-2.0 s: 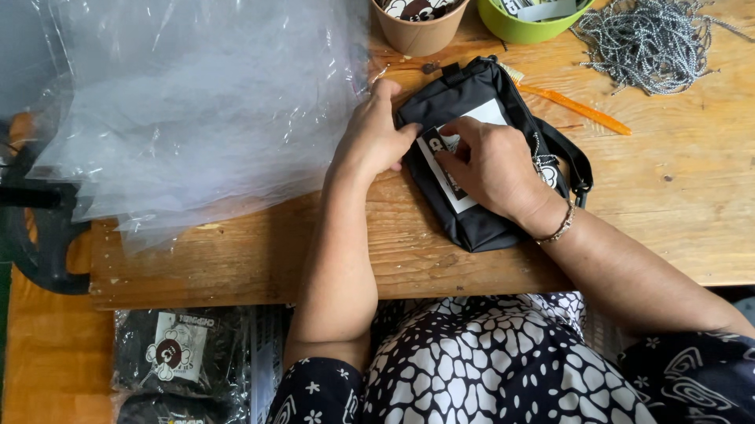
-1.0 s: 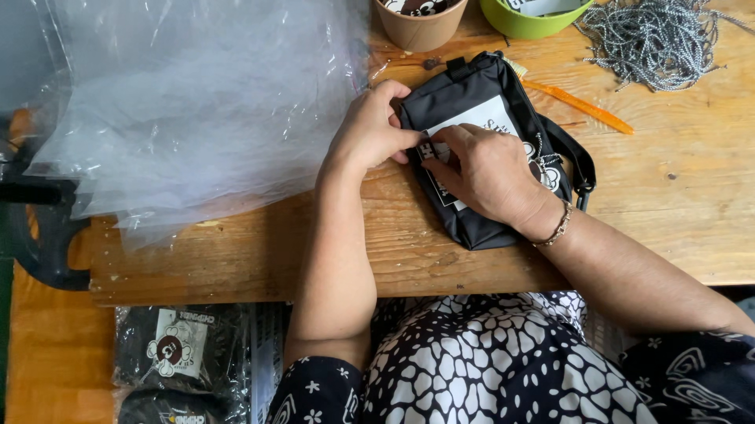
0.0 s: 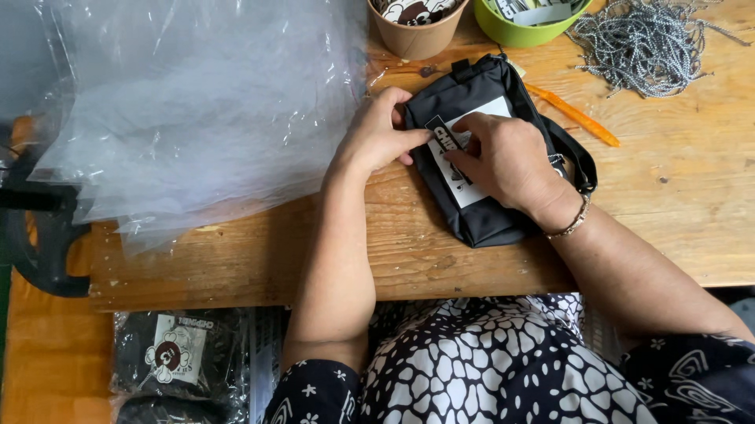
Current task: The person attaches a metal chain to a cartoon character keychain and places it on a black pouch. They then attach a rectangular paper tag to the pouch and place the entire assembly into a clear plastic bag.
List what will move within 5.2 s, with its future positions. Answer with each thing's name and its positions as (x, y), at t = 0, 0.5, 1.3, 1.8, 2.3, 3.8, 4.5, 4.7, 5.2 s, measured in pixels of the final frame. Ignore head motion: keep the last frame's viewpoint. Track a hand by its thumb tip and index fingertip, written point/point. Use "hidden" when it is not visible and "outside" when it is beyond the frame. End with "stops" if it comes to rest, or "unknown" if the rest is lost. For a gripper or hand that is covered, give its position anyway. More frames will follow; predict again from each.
black rectangular paper tag with white lettering: (452, 147) (448, 154) (451, 159) (448, 158) (445, 157) stops
left hand: (427, 139)/(411, 104) (429, 133)/(412, 102) (432, 140)/(414, 109) (426, 137)/(416, 111) (427, 136)/(416, 109) (438, 142)/(420, 100) (436, 159)/(419, 102) (437, 159)/(419, 101) (442, 137)/(425, 102)
right hand: (454, 156)/(455, 130) (448, 164)/(452, 137) (518, 105)/(530, 103) (467, 180)/(475, 171) (461, 183)/(467, 173) (519, 121)/(527, 115) (521, 117)/(533, 113) (521, 119)/(533, 113) (524, 114)/(536, 107)

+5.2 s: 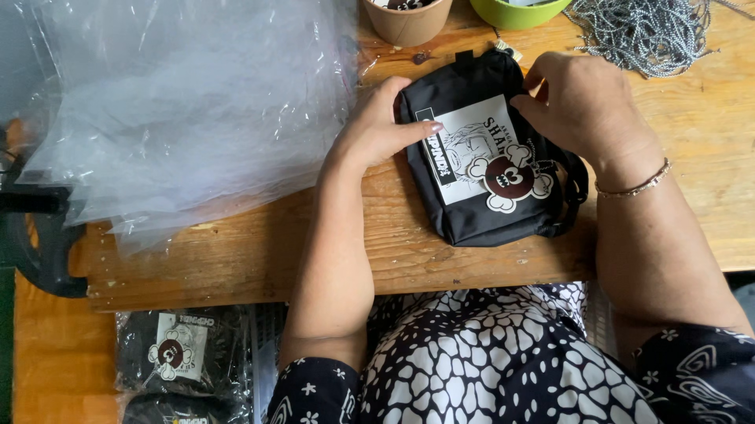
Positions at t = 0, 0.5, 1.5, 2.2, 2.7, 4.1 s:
black pouch with cartoon skull keychain: (481, 148) (494, 180) (504, 179) (496, 190) (496, 190) (506, 185)
black rectangular paper tag with white lettering: (435, 147) (449, 169) (467, 152) (462, 162) stops
clear plastic bag: hidden hidden (213, 88) (239, 89) (283, 91) (323, 81)
left hand: (437, 127)/(419, 90) (429, 118)/(441, 100) (296, 78)/(252, 65) (271, 52)/(281, 56) (416, 97)/(404, 113) (416, 108)/(422, 104)
right hand: (521, 100)/(533, 92) (535, 91)/(560, 94) (522, 98)/(530, 74) (519, 67)/(528, 56) (489, 93)/(523, 10) (519, 124)/(525, 56)

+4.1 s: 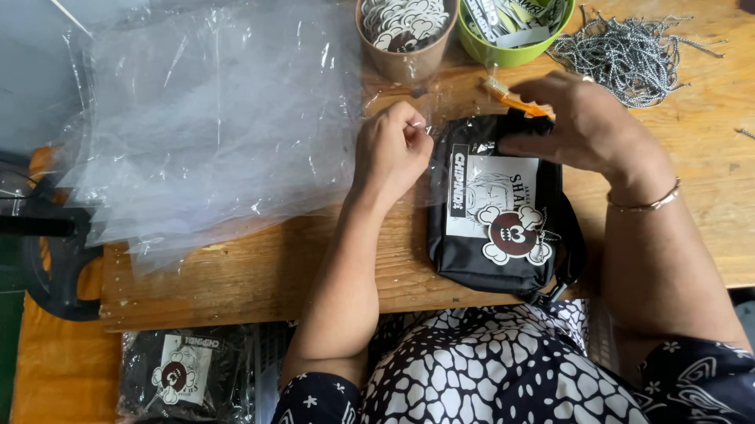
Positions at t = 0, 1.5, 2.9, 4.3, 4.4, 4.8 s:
black pouch with cartoon skull keychain: (498, 203) (493, 214) (522, 193) (530, 194) (527, 190) (502, 174)
black rectangular paper tag with white lettering: (459, 180) (449, 200) (472, 179) (563, 191) (561, 188) (519, 177)
clear plastic bag: (330, 112) (339, 110) (335, 110) (345, 122) (347, 121) (336, 118)
left hand: (414, 135)/(419, 131) (417, 137)/(419, 123) (395, 133)/(418, 116) (425, 169)/(438, 155) (430, 160)/(446, 136) (431, 171)/(451, 95)
right hand: (507, 148)/(510, 89) (508, 178)/(499, 128) (536, 134)/(514, 109) (549, 127)/(523, 104) (547, 126)/(523, 105) (522, 119)/(512, 89)

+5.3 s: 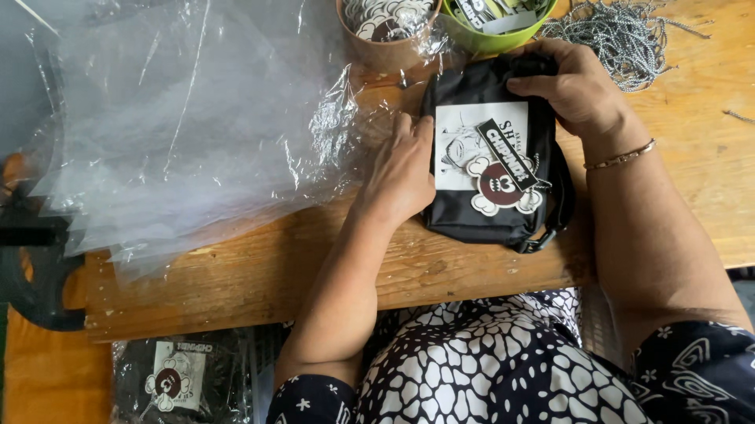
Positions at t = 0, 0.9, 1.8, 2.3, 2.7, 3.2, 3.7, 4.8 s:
black pouch with cartoon skull keychain: (488, 151) (488, 135) (469, 148) stops
black rectangular paper tag with white lettering: (506, 154) (505, 137) (473, 155) (467, 162) (461, 145) (447, 135) (449, 134) (444, 125)
clear plastic bag: (319, 112) (321, 114) (308, 113) (306, 113) (303, 115) (302, 117) (306, 115) (301, 119)
left hand: (414, 174)/(428, 129) (404, 198)/(424, 169) (422, 172)/(417, 138) (445, 176)/(443, 157) (446, 178)/(441, 161) (431, 136)/(412, 112) (434, 142)/(421, 119) (440, 142)/(428, 124)
right hand: (510, 88)/(512, 57) (516, 65)/(518, 50) (489, 96)/(527, 52) (480, 175)/(498, 157) (465, 163)/(479, 155) (445, 135)/(472, 125) (450, 141)/(464, 131) (448, 127)/(450, 105)

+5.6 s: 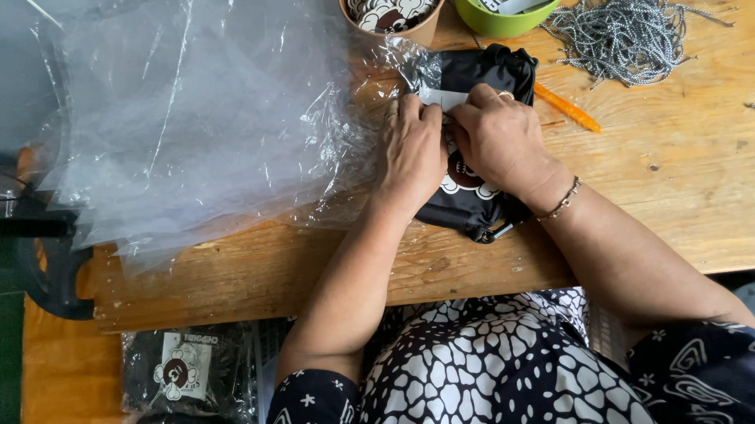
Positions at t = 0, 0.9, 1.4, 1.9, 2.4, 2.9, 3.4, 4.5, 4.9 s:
black rectangular paper tag with white lettering: (449, 120) (454, 119) (449, 119) (448, 118) (443, 105) (433, 112) (432, 127) stops
left hand: (434, 144)/(433, 125) (436, 134)/(432, 119) (412, 114)/(414, 117) (409, 109)/(411, 103) (410, 109)/(412, 101) (409, 110)/(412, 102) (416, 111)/(417, 104) (421, 113)/(411, 122) (405, 125)/(408, 131)
right hand: (455, 128)/(458, 118) (481, 104)/(477, 102) (486, 132)/(492, 137) (456, 130)/(459, 110) (438, 113)/(466, 111) (451, 131)/(447, 116) (441, 124)/(434, 117) (462, 106)/(437, 82) (491, 84)/(465, 73)

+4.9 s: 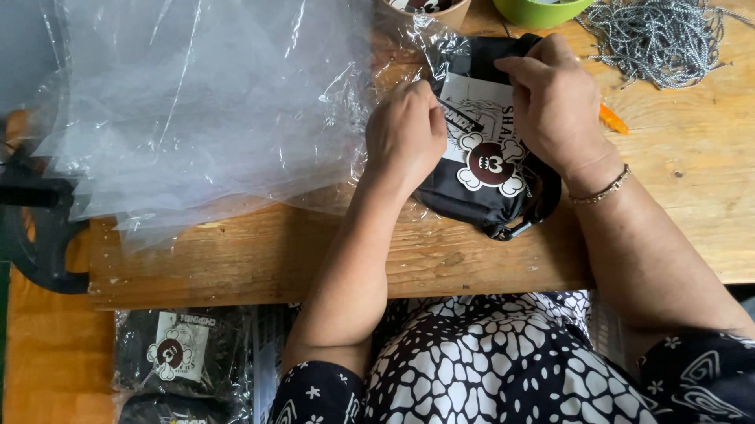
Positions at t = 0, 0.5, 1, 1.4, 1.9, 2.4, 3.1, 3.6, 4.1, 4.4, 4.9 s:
black rectangular paper tag with white lettering: (454, 114) (446, 110) (450, 100) (462, 87) (464, 92) (450, 108) (443, 101) (445, 102) (451, 87) (451, 89) (444, 84)
left hand: (428, 112)/(431, 119) (416, 95)/(420, 86) (419, 97)/(423, 92) (421, 99)/(427, 96) (423, 100)/(426, 95) (427, 103)/(429, 99) (427, 103)/(430, 104) (424, 102)/(427, 96) (427, 104)/(431, 98) stops
right hand: (522, 76)/(496, 62) (455, 134)/(455, 109) (460, 123)/(465, 107) (465, 105)/(496, 105) (497, 121)/(491, 116) (490, 130)/(479, 119) (454, 122)/(479, 125) (438, 127)/(448, 105) (464, 119)/(459, 70) (495, 112)/(475, 101) (467, 128)/(457, 116)

